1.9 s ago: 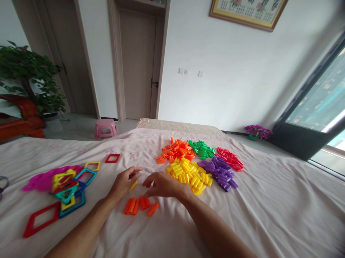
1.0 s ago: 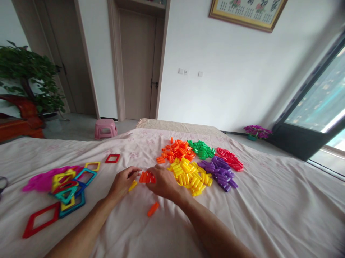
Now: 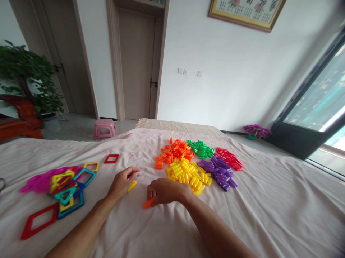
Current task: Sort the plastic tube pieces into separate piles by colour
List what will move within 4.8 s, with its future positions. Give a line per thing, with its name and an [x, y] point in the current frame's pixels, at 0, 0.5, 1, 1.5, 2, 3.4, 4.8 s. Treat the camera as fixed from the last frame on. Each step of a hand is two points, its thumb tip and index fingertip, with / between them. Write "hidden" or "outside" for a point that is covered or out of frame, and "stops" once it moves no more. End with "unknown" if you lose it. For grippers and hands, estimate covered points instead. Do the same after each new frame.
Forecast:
yellow tube piece: [132, 186] [132, 186] [132, 186] [139, 190] [192, 170] hidden hidden
pile of yellow tube pieces: [188, 174] [188, 174] [188, 174] [188, 174] [188, 174] [190, 179] [191, 181]
left hand: [138, 173]/[140, 171] [139, 172]/[139, 170] [125, 162]/[131, 161] [127, 163]/[132, 163] [128, 167]/[131, 162] [174, 169]/[175, 163] [35, 181]/[44, 174]
right hand: [147, 208]/[150, 201] [171, 157]/[171, 151] [135, 195]/[129, 180] [138, 195]/[136, 189] [189, 169]/[186, 163] [198, 169]/[193, 169] [163, 201]/[155, 196]

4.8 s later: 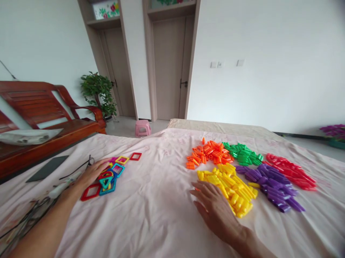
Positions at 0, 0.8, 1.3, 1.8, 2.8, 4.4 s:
pile of purple tube pieces: [272, 185] [272, 185] [272, 185] [272, 185] [296, 191] [295, 189]
magenta scalloped plate: [111, 161] [131, 165] [137, 165] stops
red square magnetic tile: [135, 156] [154, 150] [160, 154] [166, 158] stops
yellow square magnetic tile: [122, 160] [158, 157] [164, 164] stops
teal square magnetic tile: [117, 169] [154, 179] [159, 182] stops
dark red square magnetic tile: [92, 191] [130, 192] [136, 195] [135, 188] hidden hidden
teal square magnetic tile: [108, 188] [144, 196] [144, 199] [150, 200] hidden hidden
teal triangle and red arch tiles: [106, 179] [144, 187] [145, 190] hidden hidden hidden
left hand: [108, 163]/[111, 160] [154, 150]/[155, 147] [169, 158]/[171, 157] [182, 178]/[185, 170] [224, 213]/[216, 177] [221, 212]/[214, 178]
right hand: [198, 201]/[190, 194] [176, 181]/[173, 173] [185, 173]/[185, 164] [188, 171]/[185, 166] [254, 178]/[253, 180] [233, 155]/[224, 147]

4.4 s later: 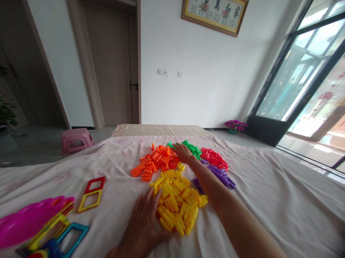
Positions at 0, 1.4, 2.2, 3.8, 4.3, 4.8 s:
pile of orange tube pieces: [156, 161] [162, 154] stops
pile of purple tube pieces: [218, 177] [218, 177] [218, 177] [216, 190] [221, 179] [221, 179]
left hand: [168, 232]/[160, 191] [153, 163]/[149, 155] [149, 193]/[150, 188] [156, 210]/[157, 188] [143, 199]/[144, 186] [143, 199]/[145, 187]
right hand: [179, 156]/[171, 149] [177, 159]/[175, 159] [204, 190]/[198, 187] [215, 170]/[213, 169] [178, 155]/[176, 151] [175, 149]/[172, 144]

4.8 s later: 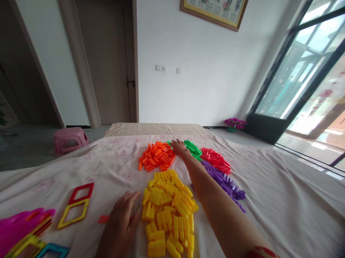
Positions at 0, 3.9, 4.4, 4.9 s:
pile of purple tube pieces: [224, 183] hidden [213, 191] [216, 191]
left hand: [136, 209]/[139, 194] [138, 210]/[141, 198] [137, 210]/[141, 200] [128, 217]/[136, 205]

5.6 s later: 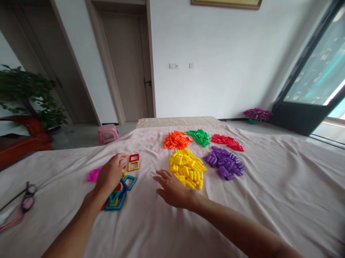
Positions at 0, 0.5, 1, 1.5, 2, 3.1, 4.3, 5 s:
thin orange stick: [125, 156] [62, 194] stops
red square magnetic tile: [134, 158] [134, 158] [134, 158] [141, 158] [137, 161] hidden hidden [140, 157]
stack of yellow magnetic tiles: [119, 176] [119, 176] [123, 175] [123, 175] [124, 176] [121, 176] [124, 165] [116, 163]
teal square magnetic tile: [129, 182] [129, 182] [129, 182] [129, 182] [129, 182] [129, 182] [124, 178] [126, 175]
blue square magnetic tiles: [124, 188] [124, 188] [124, 188] [124, 188] [124, 188] [124, 188] [118, 177] [116, 176]
left hand: [123, 160]/[127, 157] [102, 173]/[106, 170] [120, 163]/[125, 165] [125, 162]/[128, 163] [127, 163]/[129, 161] [125, 173]/[127, 167] [125, 162]/[128, 161] [118, 161]/[119, 159]
right hand: [158, 191]/[153, 178] [148, 177]/[146, 174] [136, 171]/[136, 169] [145, 155]/[144, 160] [139, 153]/[137, 154] [129, 171]/[126, 167] [130, 163]/[128, 159] [142, 161]/[142, 152]

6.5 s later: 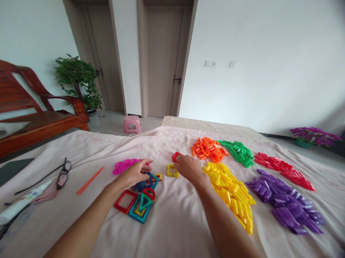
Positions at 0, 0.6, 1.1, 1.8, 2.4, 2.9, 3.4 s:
teal square magnetic tile: [153, 179] [155, 174] [152, 158] hidden hidden hidden hidden
blue square magnetic tiles: [144, 183] [142, 173] [147, 165] [146, 163] [149, 167] [133, 159] [131, 159]
teal triangle and red arch tiles: [146, 199] [146, 199] [146, 199] [146, 199] [146, 199] [143, 199] [148, 176]
left hand: [149, 177]/[152, 163] [145, 171]/[149, 166] [149, 161]/[150, 159] [150, 160]/[150, 156] [155, 164]/[156, 160] [140, 153]/[142, 150] [140, 151]/[140, 152]
right hand: [177, 164]/[178, 165] [159, 174]/[159, 173] [161, 161]/[158, 160] [151, 170]/[149, 158] [148, 175]/[147, 156] [141, 199]/[143, 178] [149, 178]/[148, 173]

